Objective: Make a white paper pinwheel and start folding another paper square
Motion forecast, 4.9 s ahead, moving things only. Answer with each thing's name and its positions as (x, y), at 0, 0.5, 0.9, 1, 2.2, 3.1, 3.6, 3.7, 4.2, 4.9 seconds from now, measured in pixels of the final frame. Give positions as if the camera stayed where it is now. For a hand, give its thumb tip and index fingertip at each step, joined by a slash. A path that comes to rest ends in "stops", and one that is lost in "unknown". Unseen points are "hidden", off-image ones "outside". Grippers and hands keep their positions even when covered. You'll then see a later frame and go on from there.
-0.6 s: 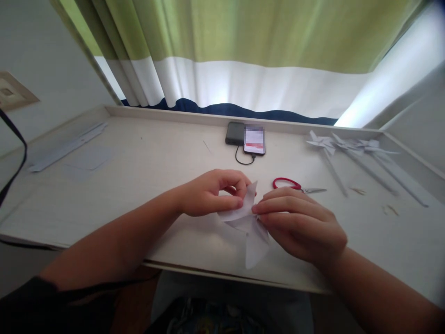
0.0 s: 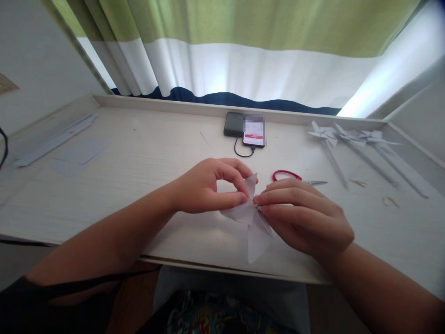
white paper pinwheel head: (251, 212) (251, 211) (249, 202) (249, 202) (247, 204) (249, 201) (246, 204) (246, 204) (249, 201) (250, 203)
right hand: (266, 213)/(261, 218) (264, 211)/(259, 215) (261, 206)/(255, 209) (261, 205)/(255, 208) (258, 207)/(256, 208) (258, 205)/(254, 209) (256, 206)/(252, 210) (256, 207)/(252, 211) (259, 206)/(255, 207) (259, 207)/(258, 209)

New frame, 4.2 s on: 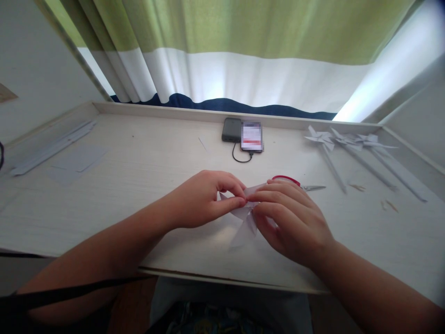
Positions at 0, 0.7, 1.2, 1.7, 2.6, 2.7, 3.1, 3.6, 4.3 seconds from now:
left hand: (246, 204)/(248, 207) (246, 203)/(251, 208) (239, 202)/(245, 207) (238, 210)/(239, 211) (246, 201)/(252, 208) (247, 202)/(252, 209) (246, 201)/(249, 210) (248, 199)/(249, 209) (251, 199)/(252, 207)
right hand: (257, 214)/(253, 216) (258, 215)/(257, 218) (254, 217)/(253, 219) (251, 216)/(250, 219) (267, 221)/(262, 221) (266, 222)/(262, 222) (265, 224)/(259, 224) (264, 220)/(259, 221) (263, 214)/(258, 215)

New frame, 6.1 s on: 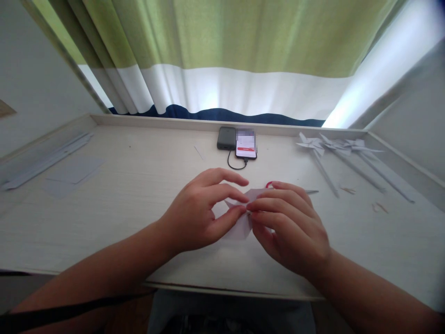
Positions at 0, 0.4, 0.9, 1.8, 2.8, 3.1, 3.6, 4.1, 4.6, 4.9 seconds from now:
white paper pinwheel head: (245, 213) (253, 204) (249, 205) (240, 213) (239, 210) (242, 209) (245, 210) (244, 209) (245, 207) (245, 202)
left hand: (242, 209)/(250, 201) (252, 207)/(255, 186) (252, 208)/(253, 191) (247, 198)/(241, 192) (245, 199)/(241, 191) (243, 195)/(240, 190) (240, 194)/(238, 188) (239, 197)/(239, 191) (244, 199)/(242, 190) (252, 213)/(245, 190)
right hand: (253, 219)/(254, 224) (264, 210)/(269, 217) (259, 211)/(263, 219) (255, 223)/(254, 227) (253, 223)/(255, 229) (254, 222)/(256, 229) (256, 224)/(258, 229) (255, 223)/(257, 228) (255, 219)/(257, 222) (257, 210)/(260, 217)

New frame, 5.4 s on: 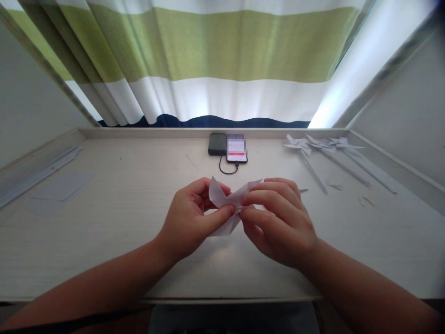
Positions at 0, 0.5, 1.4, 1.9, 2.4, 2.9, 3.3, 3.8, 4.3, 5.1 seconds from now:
white paper pinwheel head: (234, 203) (233, 204) (232, 207) (237, 204) (235, 202) (236, 201) (235, 199) (235, 193) stops
left hand: (238, 208)/(230, 195) (239, 209)/(228, 197) (235, 206)/(230, 192) (238, 214)/(241, 191) (237, 220)/(245, 188) (239, 207)/(245, 200) (240, 206)/(236, 183) (238, 209)/(223, 170) (232, 209)/(236, 202) (226, 204)/(231, 200)
right hand: (246, 213)/(245, 220) (244, 217)/(243, 221) (247, 212)/(244, 213) (249, 209)/(248, 202) (248, 208)/(247, 205) (244, 217)/(245, 205) (252, 204)/(244, 195) (248, 204)/(242, 190) (247, 208)/(240, 193) (249, 209)/(244, 190)

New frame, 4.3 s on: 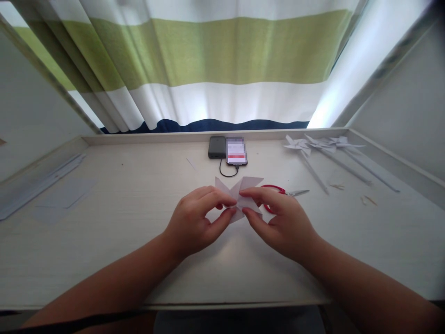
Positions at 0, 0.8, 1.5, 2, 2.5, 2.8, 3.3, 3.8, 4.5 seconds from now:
white paper pinwheel head: (236, 198) (238, 198) (237, 198) (238, 199) (237, 198) (237, 196) (238, 196) (236, 200) (235, 213)
right hand: (248, 212)/(240, 197) (249, 212)/(244, 194) (249, 214)/(243, 196) (250, 213)/(245, 195) (249, 212)/(242, 195) (249, 212)/(240, 195) (251, 219)/(255, 190) (249, 209)/(245, 199) (250, 211)/(243, 204)

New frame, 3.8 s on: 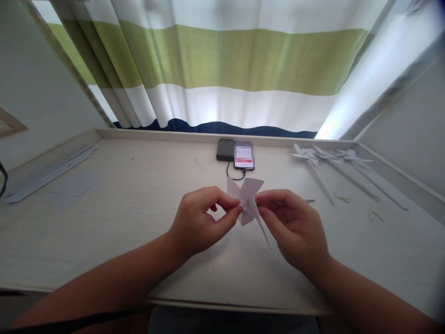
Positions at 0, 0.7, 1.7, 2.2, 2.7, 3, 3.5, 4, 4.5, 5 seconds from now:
white paper pinwheel head: (248, 202) (246, 215) (248, 212) (254, 202) (253, 203) (248, 210) (251, 210) (252, 208) (252, 210) (254, 212)
left hand: (239, 211)/(239, 210) (251, 214)/(245, 209) (247, 216)/(243, 214) (237, 214)/(238, 195) (251, 214)/(254, 206) (254, 228)/(258, 212) (257, 236)/(257, 210) (258, 234)/(258, 213) (256, 227)/(253, 221) (259, 235)/(255, 224)
right hand: (260, 212)/(257, 202) (260, 214)/(254, 207) (255, 219)/(250, 217) (254, 209)/(252, 204) (253, 214)/(253, 204) (248, 220)/(249, 212) (250, 217)/(248, 210) (252, 215)/(244, 205) (251, 216)/(242, 209) (253, 215)/(242, 204)

